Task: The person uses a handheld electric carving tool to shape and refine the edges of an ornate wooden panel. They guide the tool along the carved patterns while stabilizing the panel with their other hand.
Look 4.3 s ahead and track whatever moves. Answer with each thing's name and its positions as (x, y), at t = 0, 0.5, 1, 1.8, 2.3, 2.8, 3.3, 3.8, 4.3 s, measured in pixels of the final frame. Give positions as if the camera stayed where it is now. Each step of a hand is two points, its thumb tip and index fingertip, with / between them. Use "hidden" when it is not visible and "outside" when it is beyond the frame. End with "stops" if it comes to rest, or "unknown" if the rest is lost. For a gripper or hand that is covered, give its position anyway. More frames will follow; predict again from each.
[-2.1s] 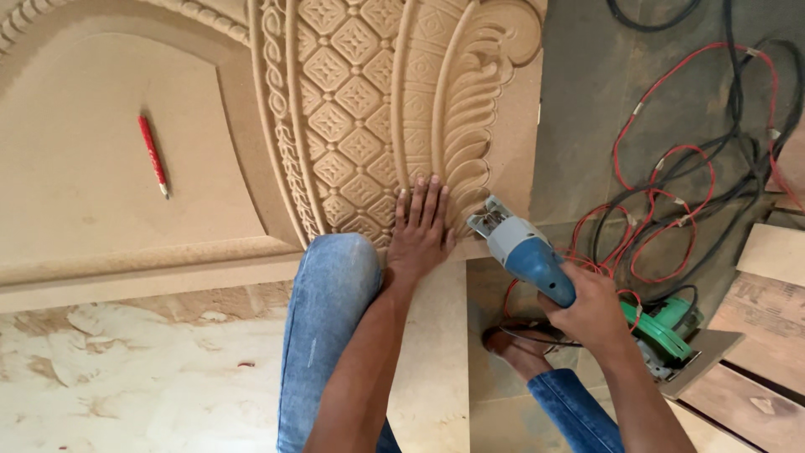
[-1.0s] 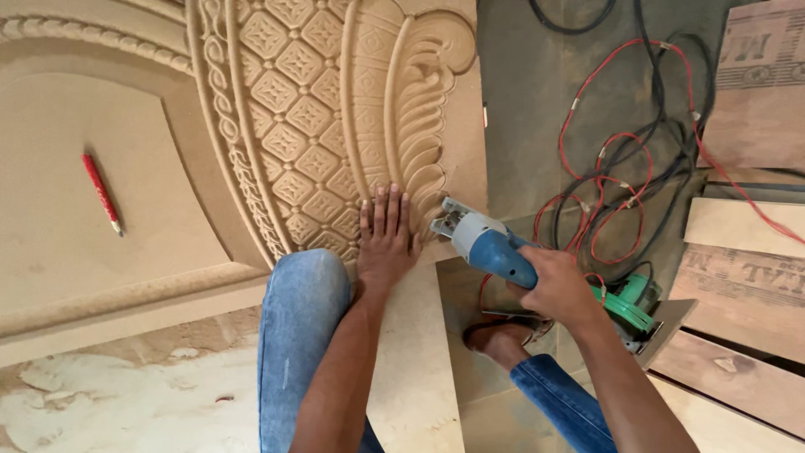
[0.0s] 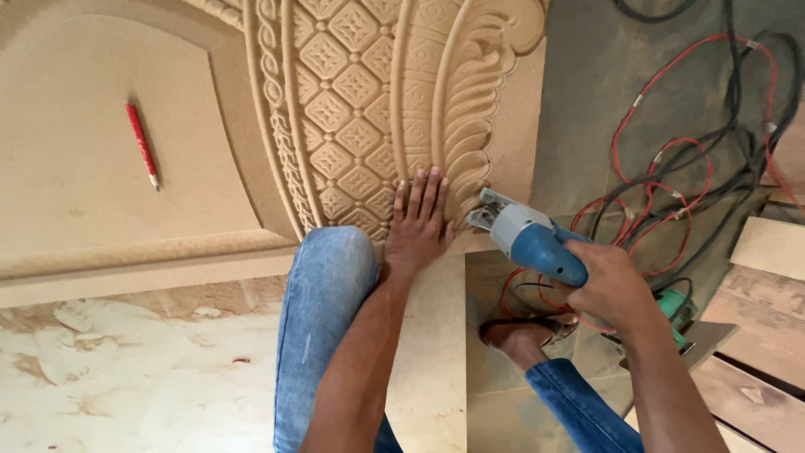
right hand: (574, 293)/(562, 260) (563, 294)/(557, 264) (539, 284)/(549, 266) (532, 291)/(544, 269) (532, 286)/(547, 266) (527, 287)/(543, 265) stops

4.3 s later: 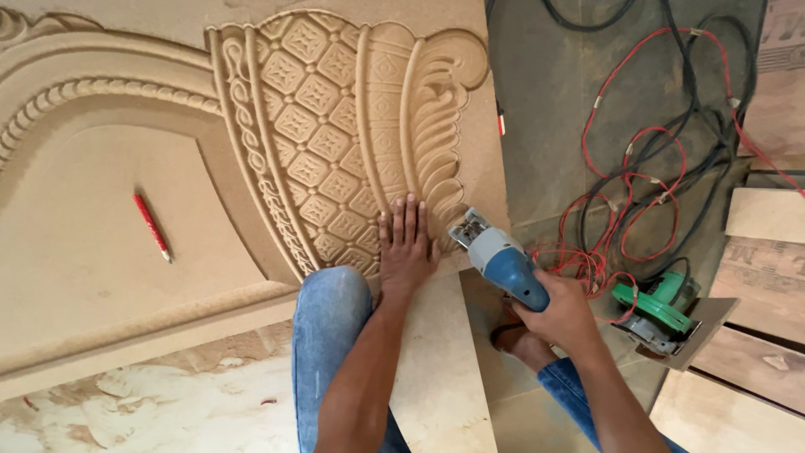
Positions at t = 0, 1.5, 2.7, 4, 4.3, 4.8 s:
right hand: (515, 304)/(527, 282) (501, 298)/(510, 294) (496, 301)/(507, 297) (489, 303)/(498, 300) (490, 299)/(500, 290) (493, 299)/(502, 298)

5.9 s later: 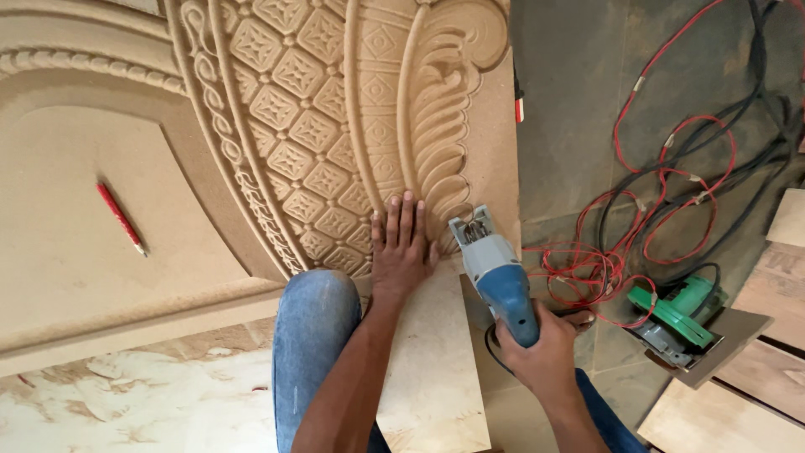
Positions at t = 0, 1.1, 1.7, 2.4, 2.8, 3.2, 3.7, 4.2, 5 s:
blue and grey electric jigsaw: (497, 277) (514, 263) (511, 260) (510, 259) (511, 259) (511, 260) (508, 260) (503, 260) (502, 260)
right hand: (500, 319)/(517, 318) (530, 316)/(536, 293) (524, 312)/(533, 298) (525, 312)/(534, 296) (524, 312)/(531, 294) (523, 310)/(532, 298) (513, 314)/(524, 285) (505, 309)/(523, 285) (504, 308)/(522, 280)

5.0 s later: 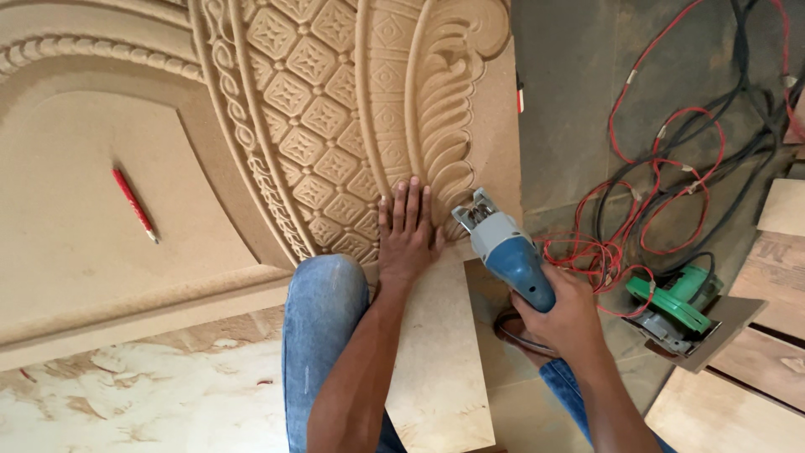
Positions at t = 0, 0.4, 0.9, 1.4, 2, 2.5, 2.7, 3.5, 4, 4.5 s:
blue and grey electric jigsaw: (507, 252) (505, 254) (502, 252) (501, 248) (519, 270) (519, 270) (519, 270) (519, 270) (519, 270) (513, 251)
ornate carved wooden panel: (208, 170) (208, 170) (208, 170) (208, 170) (208, 170) (208, 170) (208, 170) (237, 168) (225, 173) (210, 170)
black and red power cord with red plug: (521, 99) (521, 99) (521, 99) (521, 99) (521, 99) (545, 97) (728, 76) (728, 53) stops
left hand: (439, 228)/(425, 188) (439, 229)/(425, 188) (438, 226)/(423, 186) (436, 222)/(419, 180) (439, 215)/(403, 184) (438, 218)/(404, 187) (435, 218)/(399, 190) (433, 219)/(400, 190) (430, 219)/(396, 191) (427, 186)/(413, 148)
right hand: (514, 294)/(530, 267) (510, 291)/(521, 278) (509, 291)/(524, 275) (539, 268)/(576, 234) (516, 135)/(519, 156) (553, 92)/(556, 94) (698, 82)/(715, 79) (499, 137)/(509, 146) (516, 157)/(522, 145) (522, 311)/(546, 290)

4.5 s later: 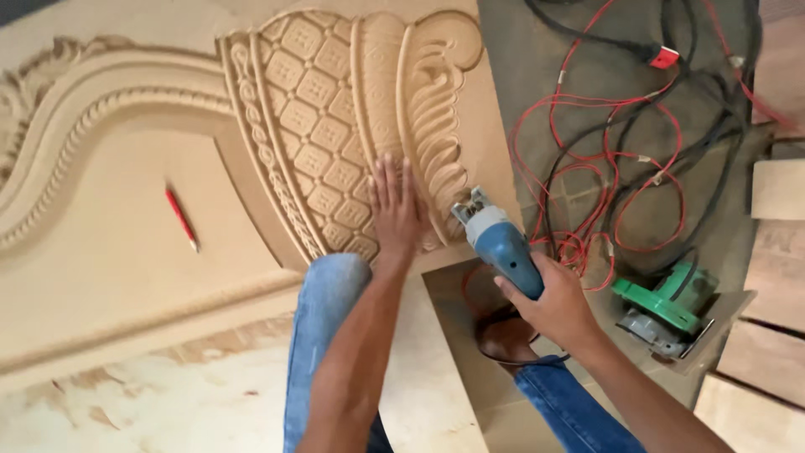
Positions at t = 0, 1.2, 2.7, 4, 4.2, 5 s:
blue and grey electric jigsaw: (499, 245) (516, 263) (503, 265) (497, 268) stops
left hand: (418, 191)/(405, 158) (428, 185)/(417, 149) (442, 186)/(440, 146) stops
right hand: (499, 283)/(521, 266) (523, 291)/(539, 276) (522, 300)/(535, 290) (513, 297)/(524, 289) stops

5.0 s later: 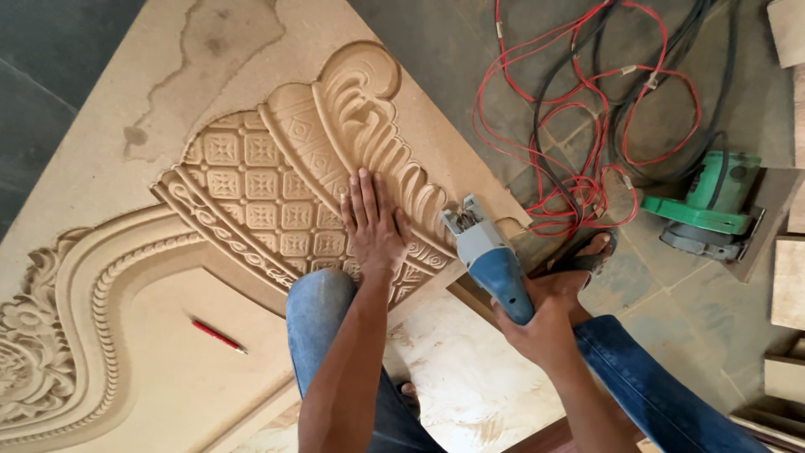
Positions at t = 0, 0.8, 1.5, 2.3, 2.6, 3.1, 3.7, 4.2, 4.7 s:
right hand: (496, 301)/(504, 288) (476, 300)/(485, 294) (475, 299)/(482, 293) (468, 300)/(474, 295) (469, 295)/(472, 286) (469, 293)/(476, 289) stops

